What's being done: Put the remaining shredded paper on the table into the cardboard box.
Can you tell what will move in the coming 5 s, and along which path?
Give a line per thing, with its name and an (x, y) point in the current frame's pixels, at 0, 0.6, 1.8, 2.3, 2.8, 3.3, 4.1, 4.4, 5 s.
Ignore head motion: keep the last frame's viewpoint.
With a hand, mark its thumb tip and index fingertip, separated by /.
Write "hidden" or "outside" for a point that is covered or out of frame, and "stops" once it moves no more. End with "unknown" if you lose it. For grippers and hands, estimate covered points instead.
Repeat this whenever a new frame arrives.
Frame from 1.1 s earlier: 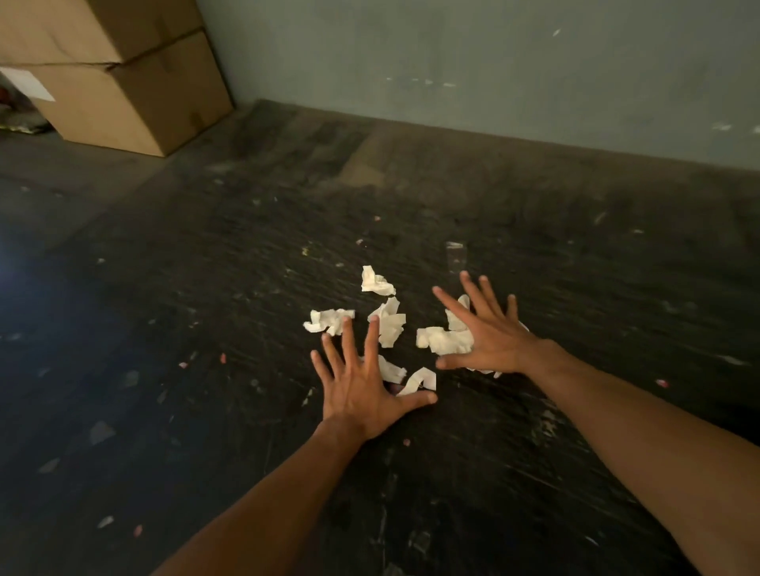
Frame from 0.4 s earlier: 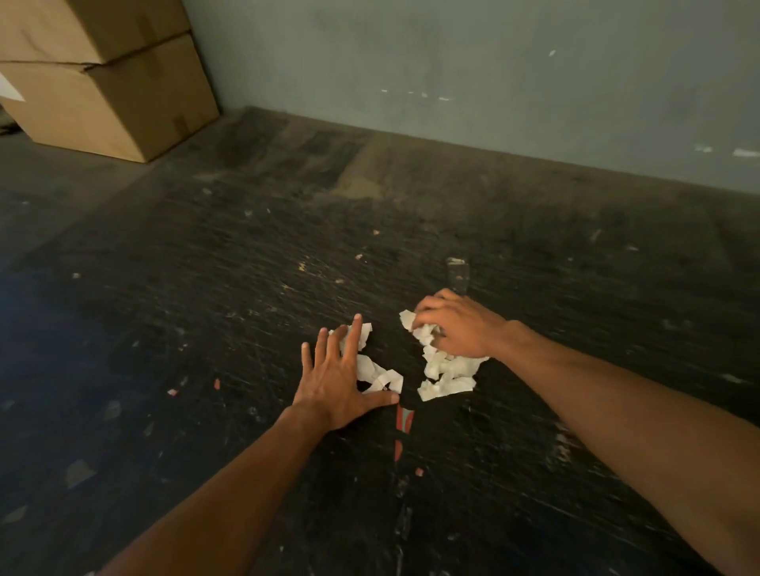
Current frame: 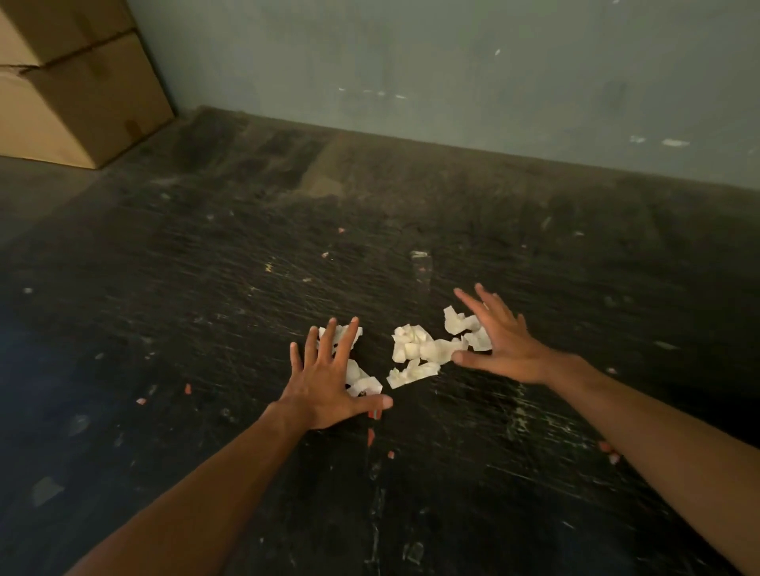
handful of white shredded paper: (355, 365) (357, 369) (576, 522) outside outside hidden hidden hidden hidden
handful of white shredded paper: (432, 347) (388, 356) outside outside outside hidden hidden hidden hidden
left hand: (392, 402)/(355, 315) (367, 369)/(362, 346) (613, 500)/(561, 472) outside outside outside outside outside outside
right hand: (449, 360)/(454, 294) (386, 367)/(384, 343) outside unknown

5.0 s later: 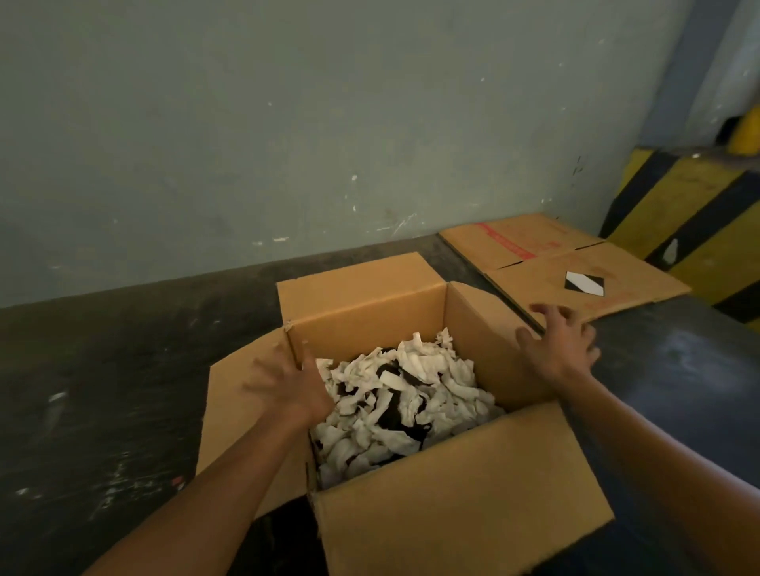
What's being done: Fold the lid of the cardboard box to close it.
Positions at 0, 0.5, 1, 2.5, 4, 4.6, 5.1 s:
brown cardboard box with red print: (398, 416) (388, 431) (375, 450) (362, 461) (386, 408) (386, 410) (381, 419)
left hand: (323, 393)/(304, 337) (309, 404)/(271, 361) (280, 404)/(264, 350) (222, 487)/(272, 448) (284, 384)/(268, 358) (286, 384)/(266, 358) (290, 375)/(280, 347)
right hand: (517, 329)/(532, 307) (542, 394)/(622, 433) (511, 404)/(512, 374) (437, 488)/(408, 445) (441, 299)/(465, 286) (477, 262)/(455, 277) (446, 358)/(445, 337)

